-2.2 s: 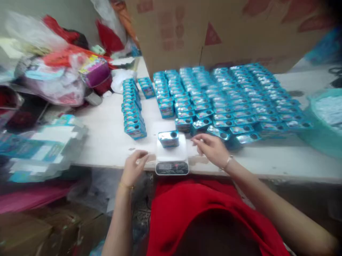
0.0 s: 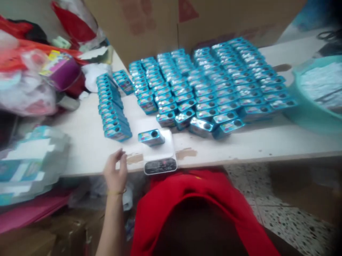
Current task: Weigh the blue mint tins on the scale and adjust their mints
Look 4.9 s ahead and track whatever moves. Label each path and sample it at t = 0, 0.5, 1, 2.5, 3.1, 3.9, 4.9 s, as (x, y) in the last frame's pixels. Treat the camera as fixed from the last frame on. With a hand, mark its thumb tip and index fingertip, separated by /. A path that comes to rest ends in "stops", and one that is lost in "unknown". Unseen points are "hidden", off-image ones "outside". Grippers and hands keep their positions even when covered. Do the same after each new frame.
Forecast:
blue mint tin: (151, 138) (151, 138) (151, 138) (152, 137) (124, 88) stops
blue mint tin: (167, 120) (167, 120) (167, 120) (167, 120) (167, 120) (167, 117) (151, 132)
left hand: (126, 156)/(124, 149) (130, 158)/(127, 151) (132, 157)/(131, 150) (152, 143)/(152, 131) (122, 88)/(121, 82) (168, 121)/(169, 119) (145, 163)/(138, 144)

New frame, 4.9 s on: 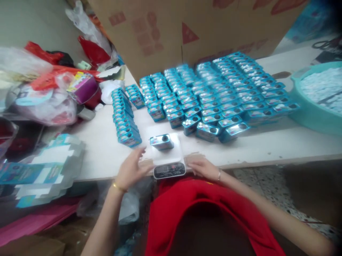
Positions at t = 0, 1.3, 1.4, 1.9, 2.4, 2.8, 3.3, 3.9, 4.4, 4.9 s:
blue mint tin: (162, 142) (162, 142) (162, 142) (162, 142) (162, 142) (163, 134) (145, 117) (136, 99) (137, 103) (137, 103)
blue mint tin: (157, 113) (157, 113) (157, 113) (157, 113) (157, 113) (157, 113) (157, 113) (157, 113) (153, 111) (166, 136)
left hand: (156, 165)/(149, 147) (165, 141)/(163, 132) (163, 140)/(161, 132) (157, 143)/(155, 135) (149, 143)/(146, 136) (165, 139)/(162, 130) (149, 119)/(146, 112) (140, 98)/(138, 94) (155, 116)/(153, 117) (166, 136)/(164, 130)
right hand: (187, 163)/(190, 170) (160, 128)/(163, 130) (159, 127)/(162, 129) (164, 122)/(161, 123) (187, 150)/(192, 151) (184, 151)/(189, 153) (190, 150)/(192, 155) (189, 148)/(191, 154) (190, 150)/(192, 154) (194, 147)/(197, 155)

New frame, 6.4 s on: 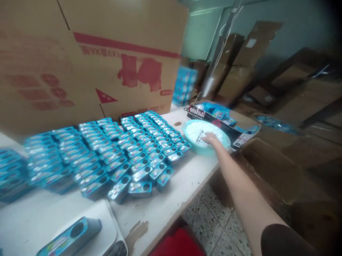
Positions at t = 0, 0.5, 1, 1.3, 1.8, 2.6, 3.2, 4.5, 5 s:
right hand: (198, 132)/(200, 131) (205, 134)/(205, 135) (180, 137)/(180, 137) (70, 234)/(69, 234) (69, 243)/(57, 251) (94, 223)/(100, 221) (56, 236)/(54, 243) unknown

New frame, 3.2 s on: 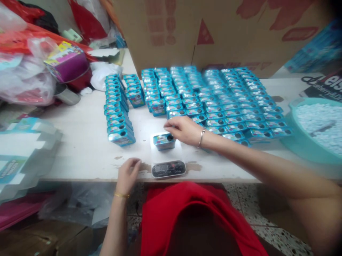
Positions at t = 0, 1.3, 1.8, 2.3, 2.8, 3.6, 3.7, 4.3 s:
left hand: (140, 162)/(140, 163) (144, 142)/(146, 135) (144, 150)/(145, 146) (150, 147)/(151, 142) (145, 154)/(146, 150) (153, 149)/(150, 138) (161, 150)/(155, 132) (155, 132)/(155, 128)

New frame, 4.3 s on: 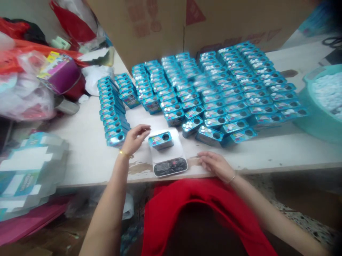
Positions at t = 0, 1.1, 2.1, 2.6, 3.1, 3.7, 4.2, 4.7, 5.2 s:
blue mint tin: (161, 141) (161, 142) (164, 143) (164, 145) (147, 129) (130, 104) stops
blue mint tin: (152, 105) (152, 105) (152, 105) (152, 105) (152, 105) (148, 105) (147, 119) (159, 140) (159, 140)
left hand: (150, 133)/(151, 129) (169, 135)/(168, 136) (159, 141)/(161, 136) (152, 149)/(152, 140) (148, 132)/(146, 124) (149, 105)/(148, 99) (147, 121)/(147, 119) (148, 142)/(146, 134) (160, 174)/(151, 159)
right hand: (201, 157)/(199, 156) (202, 154)/(199, 154) (202, 155)/(199, 155) (203, 156)/(200, 155) (202, 156)/(198, 156) (201, 154)/(197, 156) (200, 155)/(199, 155) (197, 162)/(196, 160) (196, 164)/(198, 165)

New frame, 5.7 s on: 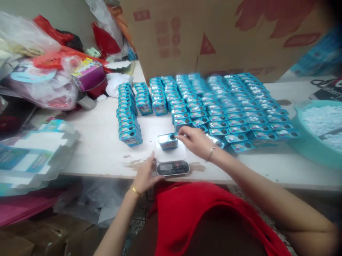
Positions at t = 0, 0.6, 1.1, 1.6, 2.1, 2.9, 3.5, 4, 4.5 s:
right hand: (177, 138)/(180, 140) (166, 139)/(166, 133) (299, 109)/(300, 107) (334, 128)/outside (303, 101)/(295, 103) (170, 133)/(168, 134) (195, 154)/(198, 160) (200, 174)/(193, 168) (190, 180)/(185, 178)

